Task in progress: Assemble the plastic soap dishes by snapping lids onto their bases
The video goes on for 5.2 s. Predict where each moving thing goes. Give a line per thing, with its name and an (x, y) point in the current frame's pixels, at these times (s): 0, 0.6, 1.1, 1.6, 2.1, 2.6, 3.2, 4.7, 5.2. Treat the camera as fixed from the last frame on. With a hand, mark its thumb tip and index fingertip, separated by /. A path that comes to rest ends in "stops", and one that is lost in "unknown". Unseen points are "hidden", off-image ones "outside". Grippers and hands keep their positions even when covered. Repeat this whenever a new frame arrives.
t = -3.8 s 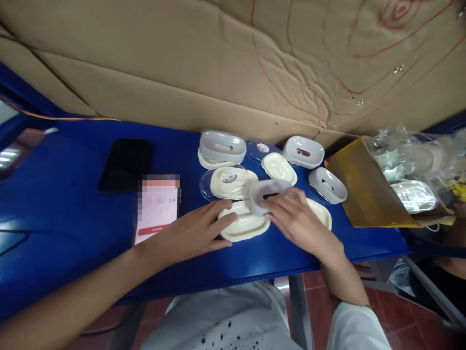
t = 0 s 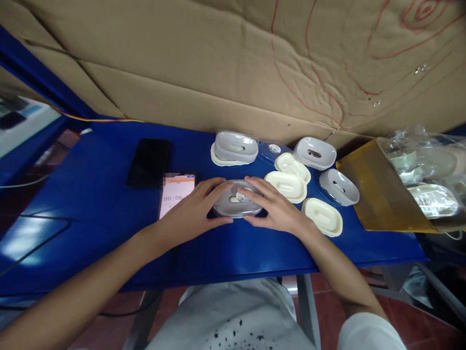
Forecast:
gray slotted soap tray: (237, 200) (232, 180) (225, 177) stops
gray slotted soap tray: (236, 147) (236, 147) (236, 147) (236, 147) (233, 146) (258, 156) (252, 221) (253, 231) (254, 226)
cream soap dish base: (285, 187) (275, 193) (266, 213) (256, 218) (253, 218) (253, 218) hidden hidden hidden
cream soap dish base: (293, 166) (293, 166) (287, 175) (285, 173) (284, 180) stops
clear lid with sticker: (237, 196) (233, 176) (228, 172) stops
clear lid with sticker: hidden hidden hidden hidden hidden (239, 129) (239, 129) (254, 231) (257, 225)
left hand: (231, 216)/(234, 184) (225, 197)/(232, 173) (245, 226)/(260, 224) (234, 229)/(240, 233) (237, 229)/(238, 233) (238, 229)/(245, 221) (238, 231)/(249, 204) (246, 247)/(251, 204) (244, 245)/(254, 202)
right hand: (245, 216)/(235, 191) (276, 193)/(269, 179) (275, 175)/(284, 160) (276, 183)/(275, 182) (243, 152)/(239, 148) (271, 169)/(267, 169) (256, 247)/(243, 232) (252, 263)/(250, 229) (256, 250)/(251, 223)

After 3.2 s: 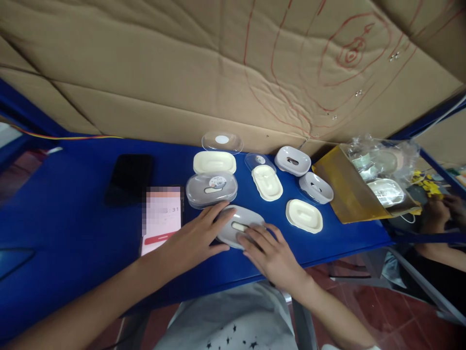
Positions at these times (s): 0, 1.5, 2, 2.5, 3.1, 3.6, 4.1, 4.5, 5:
gray slotted soap tray: (240, 227) (242, 237) (243, 232) (239, 220) (235, 211) (235, 210) (236, 210) (236, 211) (239, 205)
gray slotted soap tray: (293, 160) (293, 160) (293, 160) (293, 160) (293, 160) (290, 188) (273, 184) (274, 183) (265, 247)
clear lid with sticker: (222, 142) (242, 235) (244, 230) (240, 216) (237, 207) (236, 207) (236, 207) (237, 208) (240, 202)
left hand: (227, 238)/(236, 211) (236, 253)/(238, 210) (234, 251)/(241, 208) (228, 231)/(239, 211) (226, 223)/(238, 210) (226, 224)/(237, 212) (226, 225)/(236, 212) (226, 227)/(239, 214) (237, 235)/(246, 217)
right hand: (246, 251)/(232, 238) (243, 267)/(239, 234) (246, 254)/(239, 229) (263, 205)/(261, 194) (280, 183)/(278, 175) (292, 202)/(284, 193) (267, 196)/(267, 184) (268, 195)/(267, 185) (277, 273)/(261, 258)

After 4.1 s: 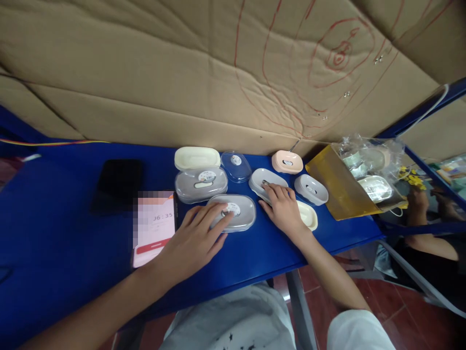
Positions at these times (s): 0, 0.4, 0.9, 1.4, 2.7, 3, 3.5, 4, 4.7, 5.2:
gray slotted soap tray: (232, 213) (232, 213) (235, 207) (260, 175) stops
gray slotted soap tray: (268, 185) (269, 183) (262, 249) (245, 244) (250, 248) (264, 244) (246, 199) stops
gray slotted soap tray: (312, 189) (312, 189) (312, 189) (312, 189) (312, 189) (312, 189) (312, 189) (309, 187) (266, 236) (247, 241)
cream soap dish base: (307, 216) (307, 216) (307, 216) (307, 216) (307, 216) (307, 216) (299, 213) (277, 231) hidden hidden
clear lid with sticker: (232, 210) (233, 210) (235, 204) (261, 170) stops
clear lid with sticker: (236, 165) (236, 165) (236, 165) (236, 163) (250, 244) (265, 240) (246, 195) stops
clear lid with sticker: hidden hidden hidden hidden hidden hidden hidden hidden (305, 195) (300, 206)
left hand: (222, 229)/(232, 215) (222, 231)/(234, 217) (233, 239)/(242, 220) (233, 270)/(235, 261) (233, 266)/(240, 236) (231, 268)/(246, 227) (230, 247)/(240, 224) (234, 263)/(254, 248) (236, 260)/(252, 245) (230, 259)/(241, 248)
right hand: (263, 198)/(262, 185) (264, 196)/(262, 186) (275, 274)/(258, 260) (231, 173)/(240, 164) (263, 271)/(259, 241) (275, 265)/(274, 240) (290, 222)/(293, 204) (311, 202)/(309, 188) (272, 259)/(263, 245) (299, 217)/(300, 202)

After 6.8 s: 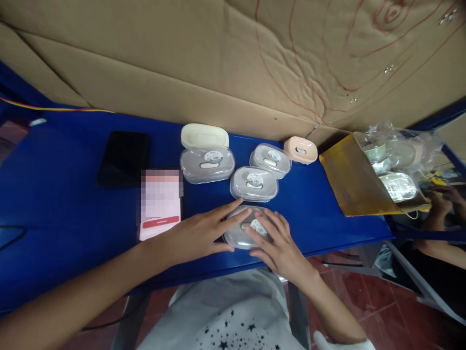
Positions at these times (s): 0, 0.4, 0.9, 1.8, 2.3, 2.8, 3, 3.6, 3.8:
gray slotted soap tray: (250, 227) (250, 224) (297, 213) (309, 197) (318, 186) stops
peach slotted soap tray: (301, 150) (301, 150) (301, 150) (309, 193) (272, 226) (253, 228) (251, 226) (250, 224) (249, 228)
cream soap dish base: (205, 137) (205, 137) (205, 137) (211, 133) (239, 226) hidden hidden hidden hidden
clear lid with sticker: (253, 227) (252, 224) (299, 210) (312, 194) (321, 182) stops
left hand: (233, 245)/(251, 211) (233, 244)/(250, 209) (187, 146)/(197, 141) (191, 146)/(190, 143) (229, 245)/(235, 244) (231, 243)/(245, 223) (230, 244)/(242, 224) (225, 239)/(241, 225) (225, 240)/(239, 228)
right hand: (252, 250)/(244, 229) (253, 249)/(242, 232) (294, 229)/(288, 212) (319, 215)/(315, 207) (284, 249)/(277, 242) (263, 252)/(250, 243) (266, 254)/(254, 244) (298, 162)/(298, 147) (301, 167)/(304, 153)

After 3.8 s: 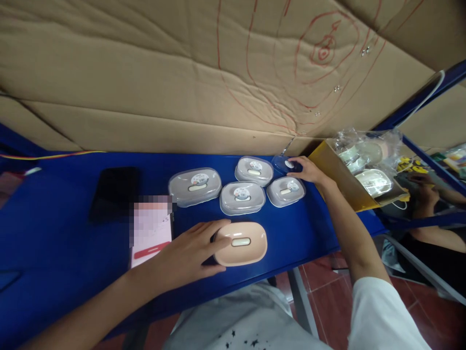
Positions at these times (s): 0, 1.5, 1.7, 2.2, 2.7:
gray slotted soap tray: (254, 172) (254, 172) (254, 172) (257, 161) (260, 163)
gray slotted soap tray: (242, 198) (242, 198) (242, 198) (233, 187) (236, 187)
gray slotted soap tray: (285, 192) (285, 192) (285, 192) (285, 192) (306, 176)
clear lid with sticker: (255, 167) (255, 167) (255, 167) (258, 157) (261, 158)
clear lid with sticker: (242, 193) (242, 193) (242, 193) (232, 182) (235, 182)
clear lid with sticker: (288, 188) (288, 188) (288, 188) (288, 188) (308, 173)
clear lid with sticker: (287, 165) (238, 235) stops
left hand: (218, 260)/(231, 244) (221, 257)/(229, 224) (208, 203)/(207, 186) (221, 199)/(219, 174) (222, 257)/(233, 223)
right hand: (286, 176)/(287, 162) (254, 248)/(247, 222) (260, 211)/(251, 198) (261, 184)/(257, 173) (269, 173)/(261, 167)

